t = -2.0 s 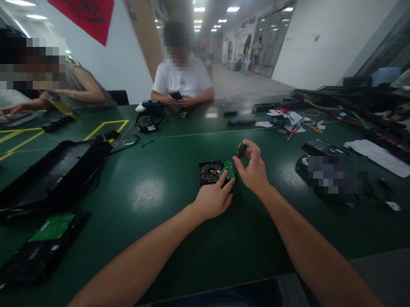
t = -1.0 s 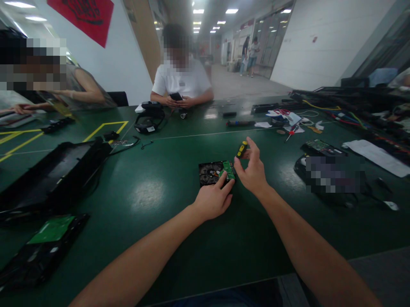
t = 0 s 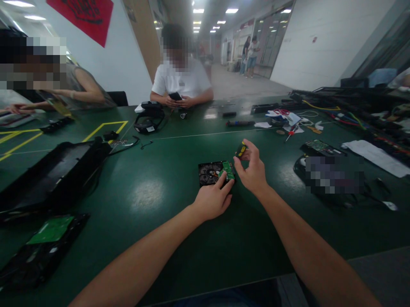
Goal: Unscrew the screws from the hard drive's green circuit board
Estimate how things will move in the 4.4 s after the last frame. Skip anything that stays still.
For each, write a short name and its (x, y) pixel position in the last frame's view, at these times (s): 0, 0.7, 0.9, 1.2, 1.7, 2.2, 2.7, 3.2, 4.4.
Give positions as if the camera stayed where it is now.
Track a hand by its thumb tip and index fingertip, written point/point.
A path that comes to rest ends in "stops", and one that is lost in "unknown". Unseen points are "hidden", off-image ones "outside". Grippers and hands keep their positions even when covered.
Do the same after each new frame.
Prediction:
black hard drive with green circuit board: (215, 174) (215, 173) (216, 173) (215, 173) (218, 173) (220, 182) (226, 187) stops
yellow and black screwdriver: (240, 152) (239, 151) (239, 152) (240, 152) (239, 151) (236, 152) (232, 155) (224, 156) (214, 157)
left hand: (230, 195)/(233, 179) (230, 195)/(233, 179) (231, 195)/(233, 179) (230, 190)/(231, 176) (212, 170)/(207, 160) (221, 188)/(212, 173) (231, 217)/(233, 189) (236, 157)/(236, 147) (222, 145)/(219, 148)
right hand: (236, 158)/(244, 139) (236, 158)/(243, 139) (236, 159)/(243, 140) (236, 159)/(243, 140) (235, 159)/(244, 139) (234, 160)/(242, 140) (228, 163)/(237, 143) (224, 167)/(234, 145) (226, 174)/(226, 175)

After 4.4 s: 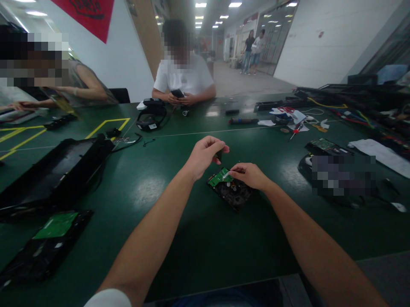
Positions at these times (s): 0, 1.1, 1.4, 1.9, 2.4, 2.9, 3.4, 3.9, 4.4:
black hard drive with green circuit board: (230, 188) (231, 188) (231, 187) (229, 186) (225, 181) (224, 176) stops
yellow and black screwdriver: (218, 155) (219, 154) (219, 153) (220, 154) (218, 152) (214, 150) stops
left hand: (227, 142)/(223, 145) (222, 140)/(226, 147) (222, 140)/(226, 147) (225, 141)/(230, 149) (223, 137)/(227, 146) (219, 136)/(221, 140) (214, 138)/(219, 139) (216, 134)/(220, 138) (216, 137)/(217, 139)
right hand: (229, 172)/(229, 173) (231, 169)/(229, 173) (231, 169)/(230, 173) (230, 174)/(228, 176) (222, 192)/(225, 175) (223, 186)/(222, 166) stops

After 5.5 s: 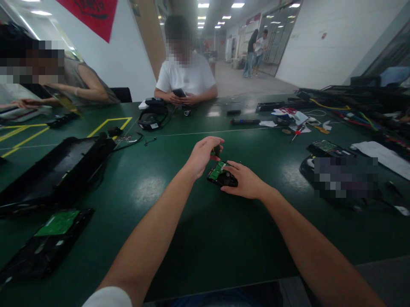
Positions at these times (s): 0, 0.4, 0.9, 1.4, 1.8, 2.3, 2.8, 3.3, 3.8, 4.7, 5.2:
left hand: (219, 140)/(223, 142) (218, 140)/(220, 142) (221, 142)/(220, 144) (217, 138)/(221, 140) (214, 135)/(219, 138) (221, 137)/(224, 138) (216, 136)/(215, 138) (216, 137)/(216, 140) (217, 138)/(221, 141) (220, 139)/(224, 138) (216, 137)/(221, 141)

